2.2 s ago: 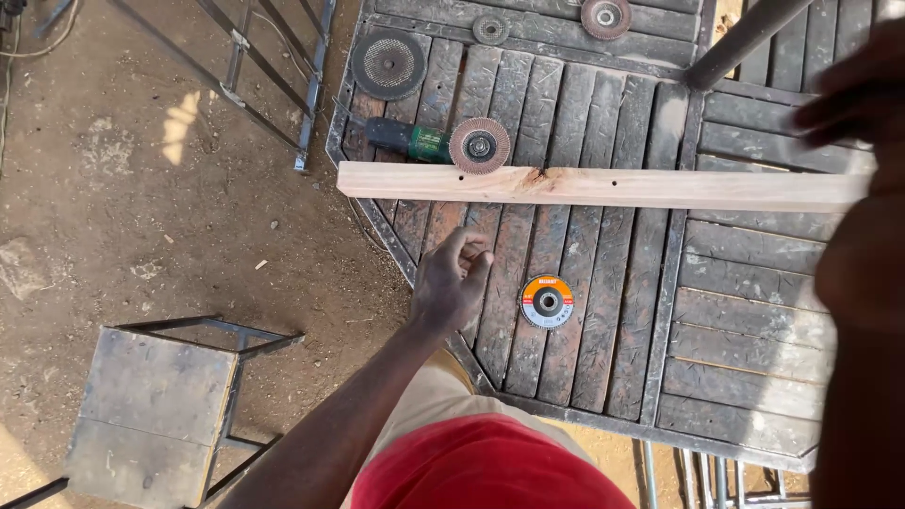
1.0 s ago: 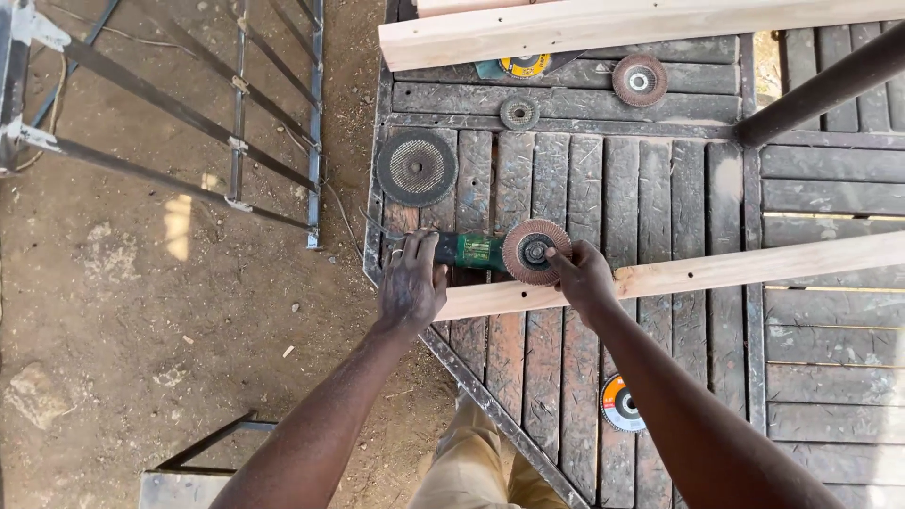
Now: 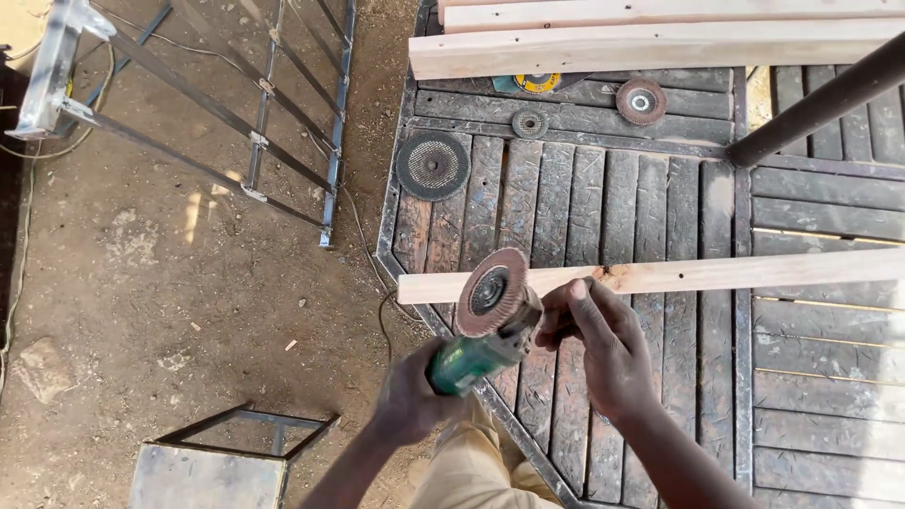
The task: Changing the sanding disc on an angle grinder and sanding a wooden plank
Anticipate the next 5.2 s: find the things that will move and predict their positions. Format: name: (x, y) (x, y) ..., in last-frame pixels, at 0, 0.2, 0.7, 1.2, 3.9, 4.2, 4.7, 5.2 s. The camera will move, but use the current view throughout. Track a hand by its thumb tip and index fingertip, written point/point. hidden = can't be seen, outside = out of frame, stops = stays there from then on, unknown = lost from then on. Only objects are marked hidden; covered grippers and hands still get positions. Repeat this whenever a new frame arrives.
green angle grinder: (474, 353) (594, 502) outside outside outside outside outside outside
yellow-backed flap disc: (491, 293) (552, 368) outside outside outside outside (731, 505) outside
small metal lock nut: (488, 291) hidden hidden hidden outside outside outside hidden
left hand: (466, 405)/(461, 351) outside outside outside outside outside outside outside
right hand: (577, 287)/(545, 308) (633, 390)/(586, 376) outside outside outside outside outside (726, 475)/outside

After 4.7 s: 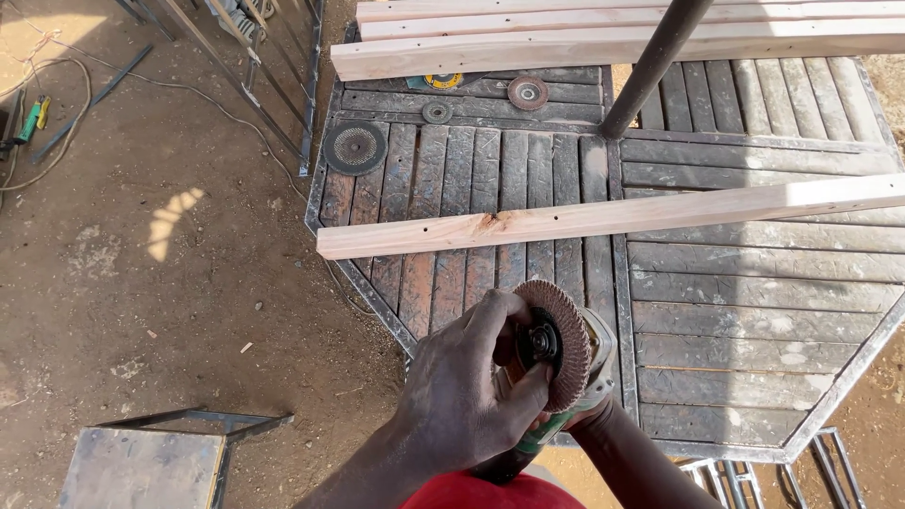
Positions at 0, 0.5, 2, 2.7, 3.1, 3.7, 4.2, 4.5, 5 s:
green angle grinder: (549, 421) (544, 404) (530, 393) (523, 390) (527, 378) (537, 380) (512, 375) (490, 353) (434, 341)
yellow-backed flap disc: (547, 345) (531, 340) (514, 334) (525, 327) (490, 305) (476, 312) stops
small metal lock nut: (539, 342) hidden (505, 328) (477, 298) (445, 301) (471, 326) hidden hidden hidden
left hand: (544, 375)/(530, 328) (528, 324)/(516, 336) (502, 303)/(495, 355) (480, 333)/(479, 309) (445, 307)/(448, 310) (470, 329)/(483, 332) (478, 381)/(490, 361) (502, 401)/(494, 399) (455, 372)/(437, 365)
right hand: (600, 434)/(577, 463) (587, 366)/(566, 405) (556, 308)/(517, 360) (559, 316)/(514, 358) (556, 309)/(521, 346) (572, 326)/(529, 328) (553, 298)/(506, 315) (523, 294)/(485, 302) (502, 302)/(512, 307)

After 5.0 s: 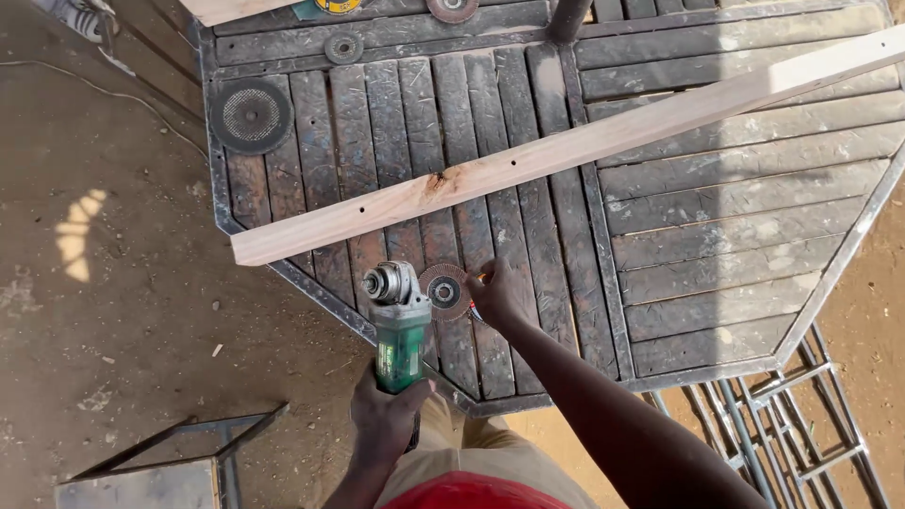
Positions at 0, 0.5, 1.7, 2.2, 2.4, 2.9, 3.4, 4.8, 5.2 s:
green angle grinder: (399, 351) (375, 337) (384, 325) (385, 323) (388, 321) (386, 324) (370, 318) (369, 328) (369, 328)
yellow-backed flap disc: (444, 291) (455, 253) (473, 175) (451, 135) (459, 186) (447, 199) (426, 257) (442, 191) (453, 238)
left hand: (429, 382)/(408, 375) (387, 366)/(357, 356) (392, 351)/(357, 328) (393, 348)/(358, 325) (394, 346)/(359, 321) (393, 349)/(357, 323) (361, 306)/(349, 315) (365, 297)/(375, 303) (368, 285)/(378, 290)
right hand: (470, 277)/(483, 278) (459, 267)/(470, 260) (470, 186)/(451, 181) (451, 141)/(437, 132) (458, 191)/(449, 193) (446, 199)/(434, 189) (421, 254)/(439, 258) (413, 198)/(406, 197) (436, 243)/(437, 257)

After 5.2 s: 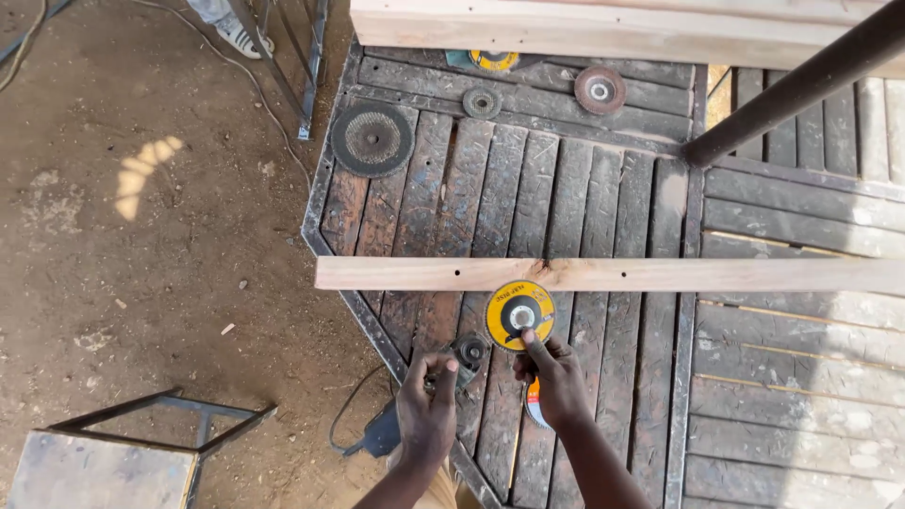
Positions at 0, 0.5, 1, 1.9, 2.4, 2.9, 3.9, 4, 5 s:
yellow-backed flap disc: (520, 315) (495, 371) (486, 359) (522, 97) stops
orange and white flap disc: (539, 402) (539, 402) (539, 402) (539, 402) (550, 402) (554, 414) outside outside (477, 377)
small metal lock nut: hidden hidden hidden hidden (469, 408) (465, 442) hidden hidden hidden
left hand: (451, 363)/(455, 368) (483, 394)/(504, 378) (497, 378)/(498, 381) (481, 393)/(476, 399) (469, 405)/(476, 391) (469, 441)/(473, 433) outside outside (459, 449)/(464, 465)
right hand: (528, 336)/(523, 349) (530, 378)/(514, 353) (528, 363)/(517, 354) (552, 199)/(539, 206) (537, 416)/(569, 366) (570, 405)/(564, 404) outside/(589, 508) outside (486, 392)/(475, 376)

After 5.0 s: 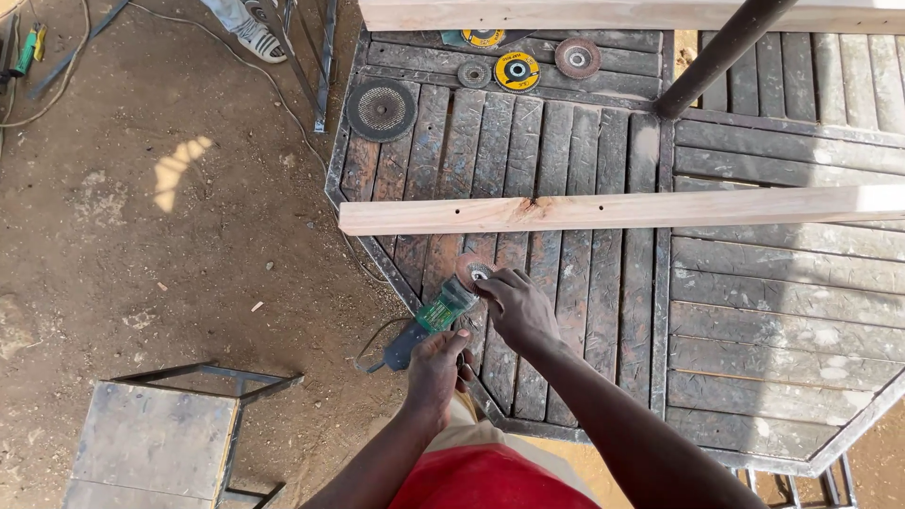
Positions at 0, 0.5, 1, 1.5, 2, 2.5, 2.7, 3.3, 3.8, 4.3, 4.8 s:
small metal lock nut: hidden hidden hidden (449, 323) (458, 317) (474, 275) stops
left hand: (465, 333)/(470, 345) (432, 325)/(434, 341) (423, 345)/(434, 330) (448, 323)/(447, 335) (460, 318)/(462, 333) (438, 340)/(418, 318) (438, 342)/(418, 319) (441, 342)/(420, 319) (439, 341)/(420, 318) (440, 334)/(433, 303) (440, 331)/(435, 299)
right hand: (488, 295)/(478, 282) (479, 297)/(467, 289) (489, 305)/(469, 281) (456, 322)/(446, 328) (460, 333)/(460, 314) (479, 289)/(475, 265) (478, 287)/(471, 263) (472, 284)/(468, 269) (474, 268)/(484, 265) (473, 281)/(478, 271) (483, 281)/(471, 269)

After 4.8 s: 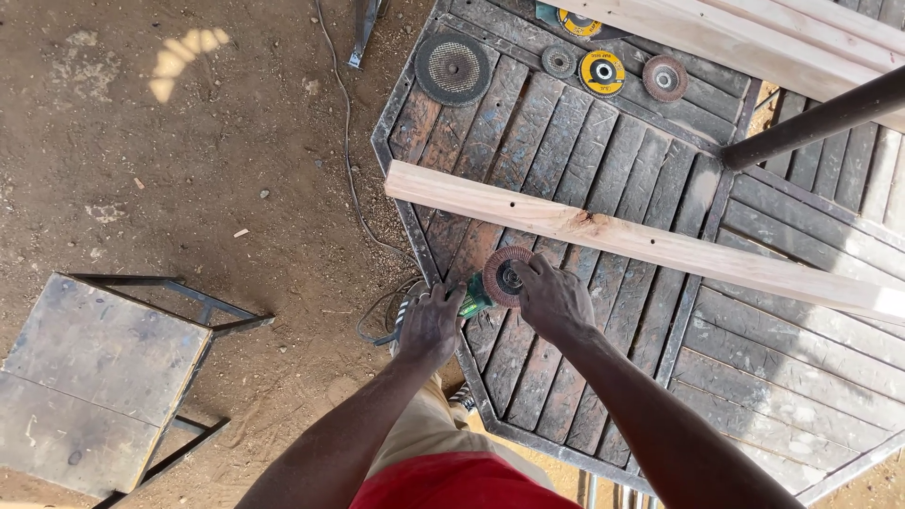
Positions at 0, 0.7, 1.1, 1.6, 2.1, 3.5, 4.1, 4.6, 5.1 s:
green angle grinder: (467, 300) (467, 300) (468, 300) (469, 298) (468, 299) (470, 298) (483, 305) (556, 348) (551, 404)
orange and white flap disc: (511, 276) (512, 277) (512, 277) (512, 276) (512, 275) (511, 274) (509, 256) (566, 250) (519, 324)
small metal lock nut: (512, 277) (513, 277) (513, 277) (513, 276) (512, 275) (513, 275) (507, 255) hidden hidden
left hand: (460, 322)/(463, 289) (458, 320)/(464, 289) (458, 322)/(463, 290) (460, 322)/(463, 288) (459, 322)/(463, 288) (460, 322)/(464, 287) (484, 334)/(474, 304) (551, 374)/(554, 338) (531, 239)/(574, 299)
right hand: (526, 287)/(516, 271) (529, 290)/(519, 270) (528, 292)/(529, 284) (530, 290)/(518, 272) (525, 296)/(516, 274) (510, 276)/(525, 276) (564, 292)/(550, 308) (619, 289)/(557, 283) (586, 351)/(527, 353)

